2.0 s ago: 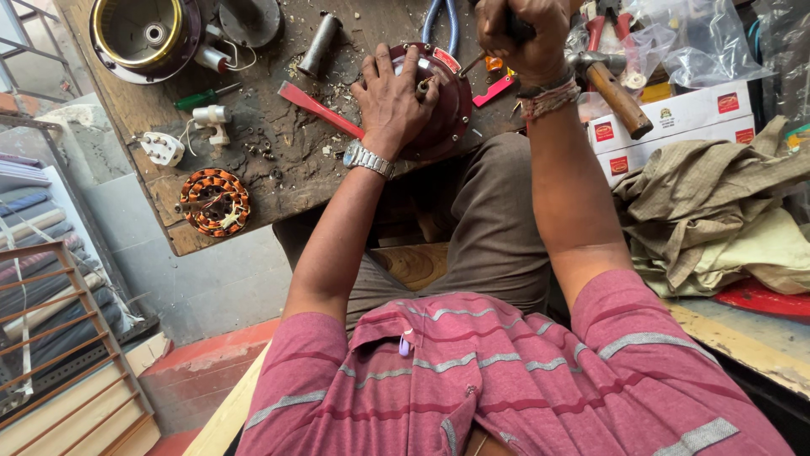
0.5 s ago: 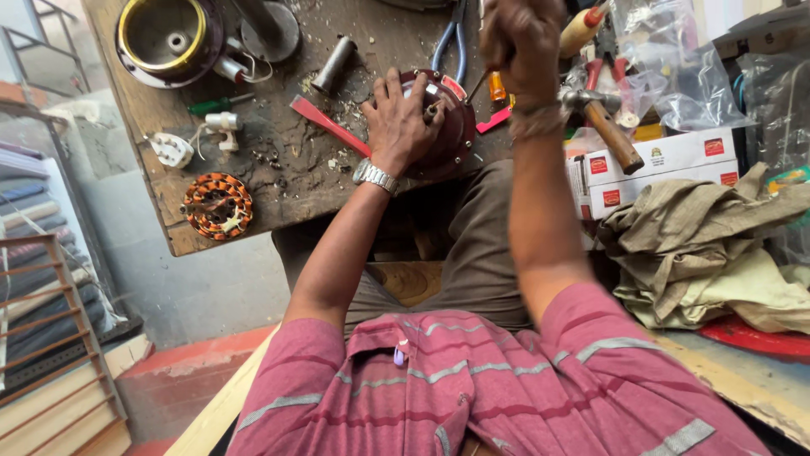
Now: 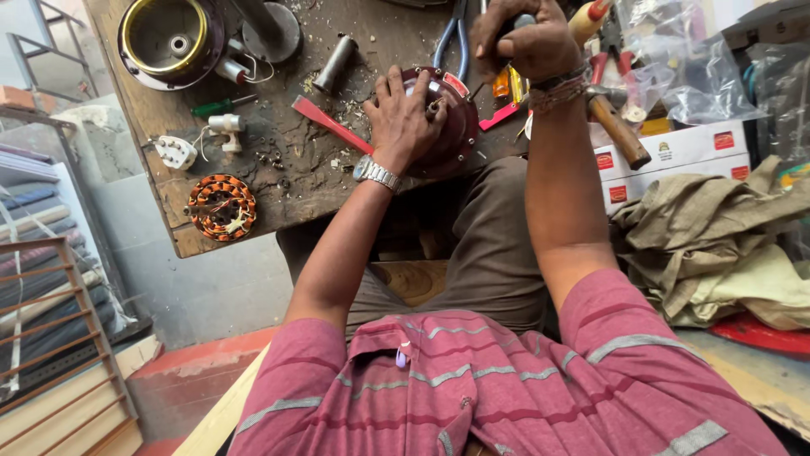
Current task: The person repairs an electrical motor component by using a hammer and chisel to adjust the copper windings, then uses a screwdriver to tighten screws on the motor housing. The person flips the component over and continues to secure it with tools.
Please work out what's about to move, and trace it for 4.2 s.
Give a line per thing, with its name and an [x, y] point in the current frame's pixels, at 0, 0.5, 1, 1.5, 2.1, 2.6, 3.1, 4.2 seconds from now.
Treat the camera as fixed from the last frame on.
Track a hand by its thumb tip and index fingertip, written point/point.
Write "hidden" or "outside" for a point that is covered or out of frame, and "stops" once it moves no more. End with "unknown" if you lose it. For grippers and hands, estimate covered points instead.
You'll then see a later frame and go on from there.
black-handled screwdriver: [501, 53] [509, 60] [510, 64] [534, 83] [519, 62] [511, 56] [513, 56] [510, 40]
left hand: [443, 103]/[421, 66] [442, 100]/[424, 67] [440, 101]/[421, 74] [458, 103]/[438, 31] [444, 94]/[427, 47] stops
right hand: [509, 48]/[490, 53] [548, 5]/[536, 20] [527, 8]/[523, 21] [562, 30]/[563, 42] [548, 9]/[551, 28] [539, 3]/[547, 12] outside/[558, 21] outside

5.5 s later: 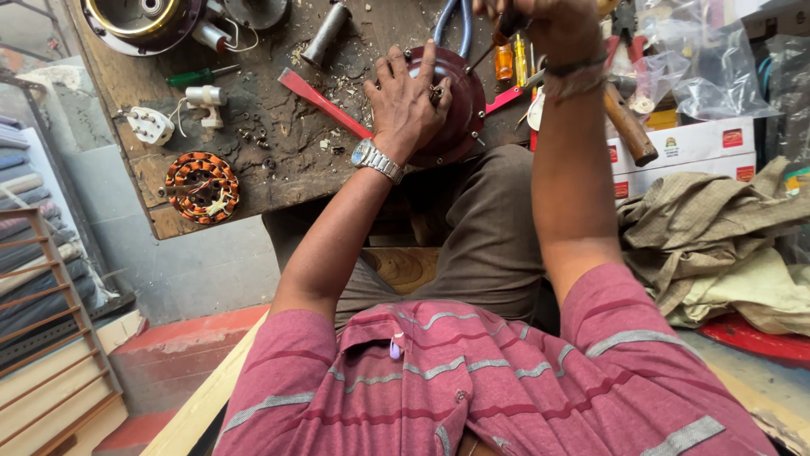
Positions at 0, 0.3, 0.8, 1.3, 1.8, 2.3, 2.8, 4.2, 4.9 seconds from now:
maroon round motor housing: [435, 105] [438, 103] [433, 106] [435, 103] [435, 103] [438, 101] [430, 103] [423, 117] [424, 115]
black-handled screwdriver: [501, 33] [502, 31] [505, 32] [507, 33] [499, 32] [503, 23] [535, 39] [459, 19] [459, 19]
left hand: [444, 83]/[425, 36] [447, 84]/[425, 29] [443, 83]/[423, 32] [443, 82]/[425, 34] [443, 83]/[427, 31] [446, 81]/[421, 20] [440, 81]/[415, 26] [436, 119]/[430, 88] [433, 150]/[383, 67]
right hand: outside/[506, 10] outside unknown

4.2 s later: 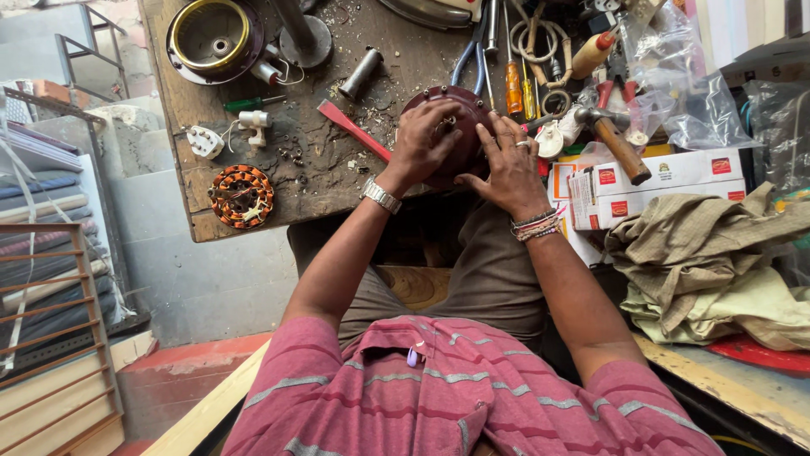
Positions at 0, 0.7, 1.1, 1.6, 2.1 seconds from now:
left hand: [460, 135]/[456, 108] [454, 166]/[414, 91] [463, 157]/[428, 90] [470, 136]/[434, 85] [470, 124]/[446, 82]
right hand: [459, 183]/[480, 124] [479, 153]/[497, 125] [488, 146]/[495, 130] [476, 152]/[485, 132] [459, 176]/[482, 122]

